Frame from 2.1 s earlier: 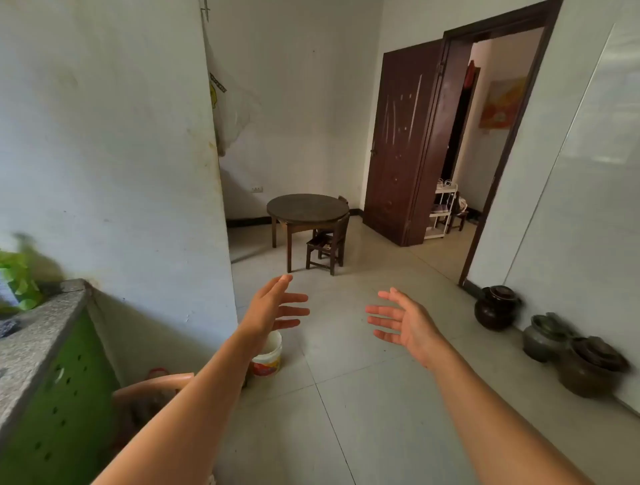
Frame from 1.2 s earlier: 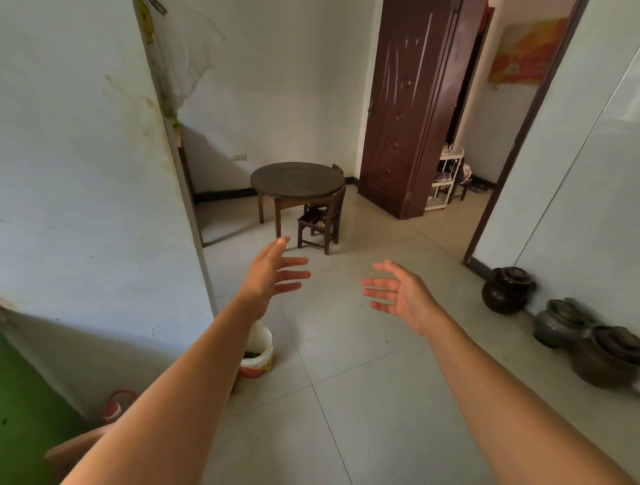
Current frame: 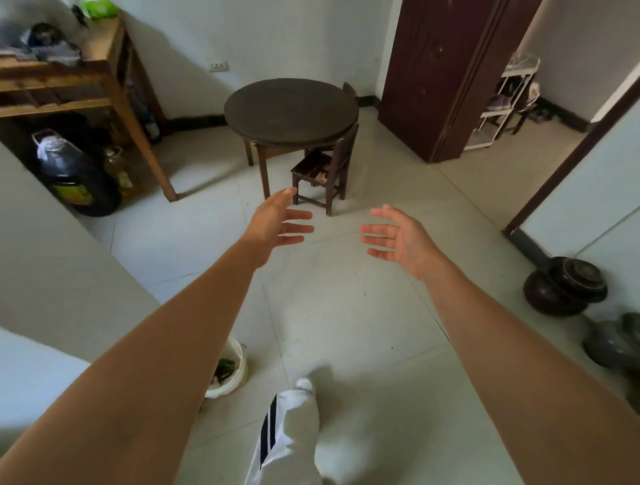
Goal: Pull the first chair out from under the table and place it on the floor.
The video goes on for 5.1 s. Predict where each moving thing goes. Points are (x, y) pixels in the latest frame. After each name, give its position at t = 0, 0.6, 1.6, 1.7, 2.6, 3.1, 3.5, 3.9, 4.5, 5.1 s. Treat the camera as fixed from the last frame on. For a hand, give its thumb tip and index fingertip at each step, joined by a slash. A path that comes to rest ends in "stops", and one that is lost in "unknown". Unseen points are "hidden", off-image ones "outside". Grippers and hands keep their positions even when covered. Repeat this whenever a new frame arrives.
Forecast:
small dark wooden chair: (322, 172) (322, 172) (322, 172) (322, 172) (336, 177) (335, 181) (336, 181) (358, 200) (369, 218) (368, 222)
left hand: (292, 189)/(297, 191) (328, 117)/(331, 120) (340, 88)/(340, 92) (340, 88)/(339, 92) (348, 140)/(342, 135) (344, 145)/(342, 141) (360, 146)/(358, 141) (387, 166)/(384, 161) (400, 193)/(399, 184) (398, 205)/(398, 197)
right hand: (381, 206)/(369, 214) (390, 128)/(385, 134) (379, 85)/(376, 91) (375, 86)/(372, 92) (357, 133)/(345, 130) (354, 137)/(348, 136) (372, 141)/(367, 140) (396, 160)/(391, 159) (413, 187)/(407, 184) (413, 196)/(408, 193)

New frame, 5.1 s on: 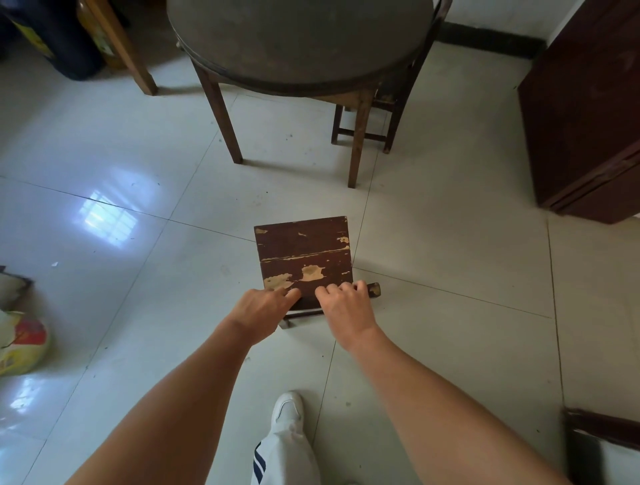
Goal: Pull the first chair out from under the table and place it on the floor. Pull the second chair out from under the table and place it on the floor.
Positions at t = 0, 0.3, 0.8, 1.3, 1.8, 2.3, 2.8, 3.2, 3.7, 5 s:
small dark wooden chair: (307, 266) (306, 265) (281, 268) stops
small dark wooden chair: (385, 100) (385, 100) (385, 100) (385, 100) (385, 100) (385, 100) (385, 100) (384, 102) (390, 108) (469, 162)
left hand: (279, 306)/(296, 286) (299, 320)/(298, 289) (443, 241)/(425, 181) outside outside outside outside (451, 8)/(437, 3) (451, 22)/(444, 9) (583, 110)/(581, 96)
right hand: (325, 306)/(322, 291) (324, 312)/(316, 284) (529, 204)/(532, 155) outside outside outside outside outside (459, 3)/(452, 4) (598, 93)/(586, 91)

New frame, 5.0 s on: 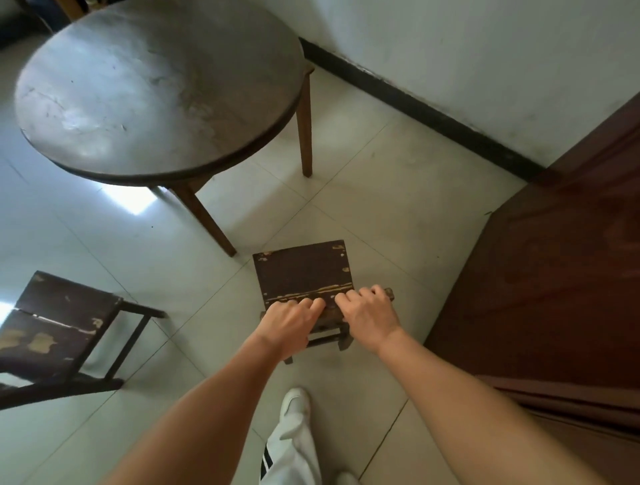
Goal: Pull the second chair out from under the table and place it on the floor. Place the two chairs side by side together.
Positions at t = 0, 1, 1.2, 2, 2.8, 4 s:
small dark wooden chair: (52, 335) (52, 335) (52, 335) (52, 335) (52, 335) (77, 319)
small dark wooden chair: (310, 290) (305, 318) stops
left hand: (307, 322)/(320, 301) (290, 385)/(297, 355) (241, 376)/(233, 342) outside outside outside
right hand: (344, 308)/(340, 297) (337, 376)/(328, 350) (310, 360)/(310, 318) outside outside outside

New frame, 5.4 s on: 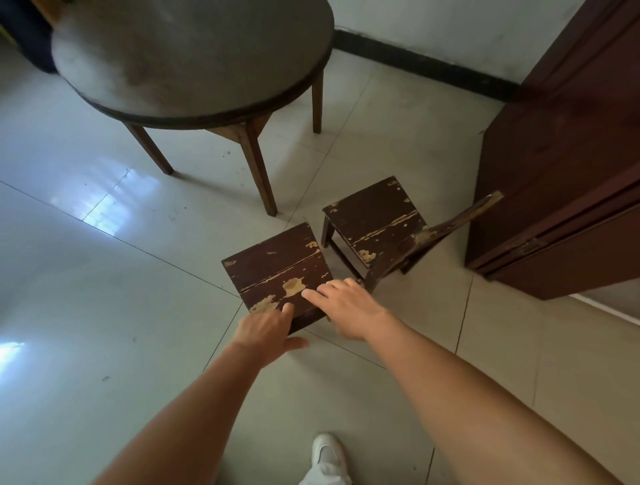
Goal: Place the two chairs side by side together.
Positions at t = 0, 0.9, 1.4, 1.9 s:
small dark wooden chair: (286, 282) (307, 266) stops
small dark wooden chair: (384, 228) (384, 228) (384, 229) (368, 247)
left hand: (309, 337)/(291, 310) (451, 234)/(444, 196) (431, 238)/(435, 225) (405, 265)/(412, 249)
right hand: (331, 313)/(303, 286) (485, 220)/(474, 170) (466, 224)/(443, 203) (445, 254)/(425, 230)

